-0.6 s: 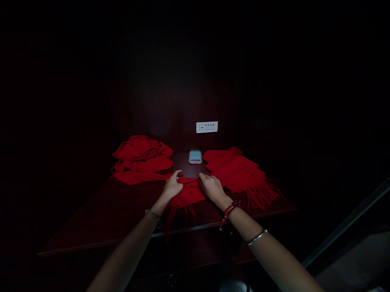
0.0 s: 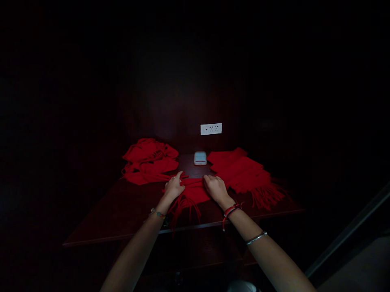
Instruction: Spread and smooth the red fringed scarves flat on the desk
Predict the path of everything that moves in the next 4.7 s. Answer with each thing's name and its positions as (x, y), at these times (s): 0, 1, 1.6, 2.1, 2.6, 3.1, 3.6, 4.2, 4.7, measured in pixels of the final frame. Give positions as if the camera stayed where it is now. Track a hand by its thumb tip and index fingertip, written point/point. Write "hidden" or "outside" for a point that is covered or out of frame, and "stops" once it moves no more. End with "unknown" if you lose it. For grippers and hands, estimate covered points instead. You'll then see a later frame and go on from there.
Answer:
red fringed scarf: (228, 174) (228, 177) (226, 177) (228, 177) (225, 180) stops
left hand: (183, 187)/(183, 172) (187, 197)/(179, 177) (174, 202)/(172, 181) (182, 196)/(183, 182) (177, 200)/(183, 194) (182, 204)/(189, 195) (183, 201)/(184, 197) (198, 193)/(196, 186) (188, 194)/(188, 193)
right hand: (207, 181)/(205, 182) (203, 189)/(202, 189) (204, 191)/(204, 192) (201, 190)/(201, 190) (202, 197)/(199, 196) (206, 198)/(200, 196) (206, 202)/(200, 199) (216, 200)/(209, 190) (207, 205)/(203, 201)

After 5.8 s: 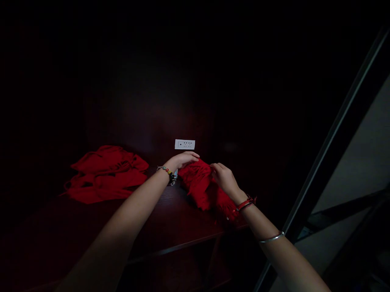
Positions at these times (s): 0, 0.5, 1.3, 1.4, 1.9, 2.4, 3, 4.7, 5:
red fringed scarf: (201, 180) (204, 191) (205, 193) (205, 194) (210, 181) (195, 150) (113, 214) (104, 222) (96, 225)
left hand: (198, 163)/(200, 159) (205, 180)/(206, 177) (204, 182)/(206, 185) (203, 182)/(206, 187) (202, 170)/(205, 175) (178, 141)/(189, 149) (107, 203)/(109, 210) (39, 213)/(44, 195) (110, 206)/(121, 193)
right hand: (214, 173)/(208, 170) (216, 193)/(209, 178) (213, 205)/(206, 182) (213, 204)/(206, 182) (215, 195)/(213, 177) (201, 164)/(196, 150) (118, 232)/(117, 204) (180, 207)/(174, 193) (173, 202)/(169, 194)

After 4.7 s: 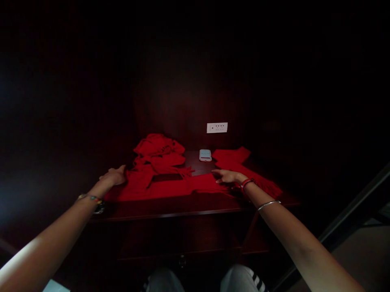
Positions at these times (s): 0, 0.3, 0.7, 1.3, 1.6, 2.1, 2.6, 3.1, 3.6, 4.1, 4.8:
red fringed scarf: (161, 187) (158, 188) (151, 189) (156, 186) (160, 182) (160, 186) (164, 187) stops
left hand: (126, 177)/(125, 167) (165, 176)/(170, 168) (195, 178)/(190, 173) (170, 177)/(173, 174) (175, 173)/(178, 171) (182, 191)/(180, 181) (202, 187)/(204, 182) (199, 185)/(201, 186) (192, 190)/(201, 187) (192, 193)/(199, 189) (202, 188)/(201, 179)
right hand: (216, 182)/(209, 171) (210, 177)/(206, 172) (197, 178)/(192, 167) (214, 185)/(213, 183) (223, 166)/(223, 161) (259, 168)/(255, 163) (258, 182)/(252, 181) (264, 176)/(260, 175) (264, 181)/(262, 181) (257, 177)/(249, 174) (224, 186)/(224, 177)

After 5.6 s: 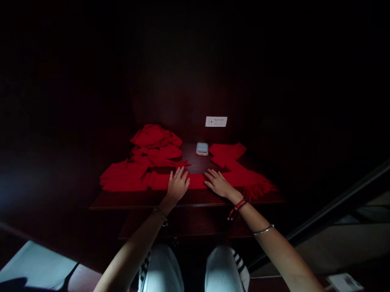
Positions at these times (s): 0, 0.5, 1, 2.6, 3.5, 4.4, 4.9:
red fringed scarf: (158, 181) (156, 182) (152, 180) (177, 180) (183, 177) (180, 179) (180, 179)
left hand: (187, 179)/(187, 172) (129, 174)/(125, 168) (115, 174)/(114, 162) (187, 181)/(188, 173) (188, 168)/(187, 169) (162, 175)/(162, 170) (165, 175)/(164, 168)
right hand: (207, 182)/(206, 174) (160, 171)/(157, 170) unknown

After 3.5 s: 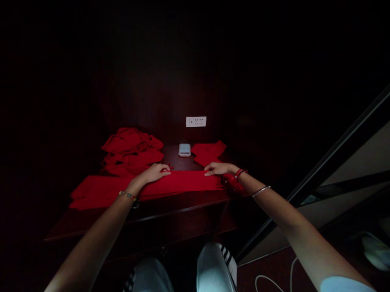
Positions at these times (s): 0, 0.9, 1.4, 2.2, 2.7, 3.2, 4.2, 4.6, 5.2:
red fringed scarf: (165, 183) (162, 186) (163, 186) (158, 188) stops
left hand: (170, 174)/(169, 174) (141, 184)/(141, 179) (145, 184)/(144, 175) (186, 181)/(188, 173) (188, 185)/(190, 176) stops
right hand: (204, 177)/(206, 177) (223, 168)/(223, 168) (222, 166)/(221, 165) (226, 168)/(225, 166) (235, 161)/(233, 160) (244, 170)/(238, 171) (232, 169)/(225, 166) (240, 168)/(234, 167) (233, 167)/(226, 165)

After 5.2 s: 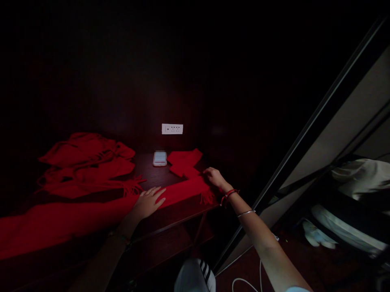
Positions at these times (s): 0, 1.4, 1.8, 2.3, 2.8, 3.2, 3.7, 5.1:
left hand: (164, 199)/(166, 190) (164, 199)/(165, 190) (164, 199)/(165, 190) (164, 199)/(165, 190) (164, 199)/(165, 189) (166, 200)/(167, 190) (159, 209)/(163, 198) (139, 213)/(148, 207)
right hand: (210, 176)/(204, 175) (216, 177)/(212, 176) (206, 178)/(204, 175) (203, 187)/(200, 179) (185, 195)/(181, 185) (188, 193)/(186, 183) (180, 204)/(175, 194) (181, 204)/(173, 199)

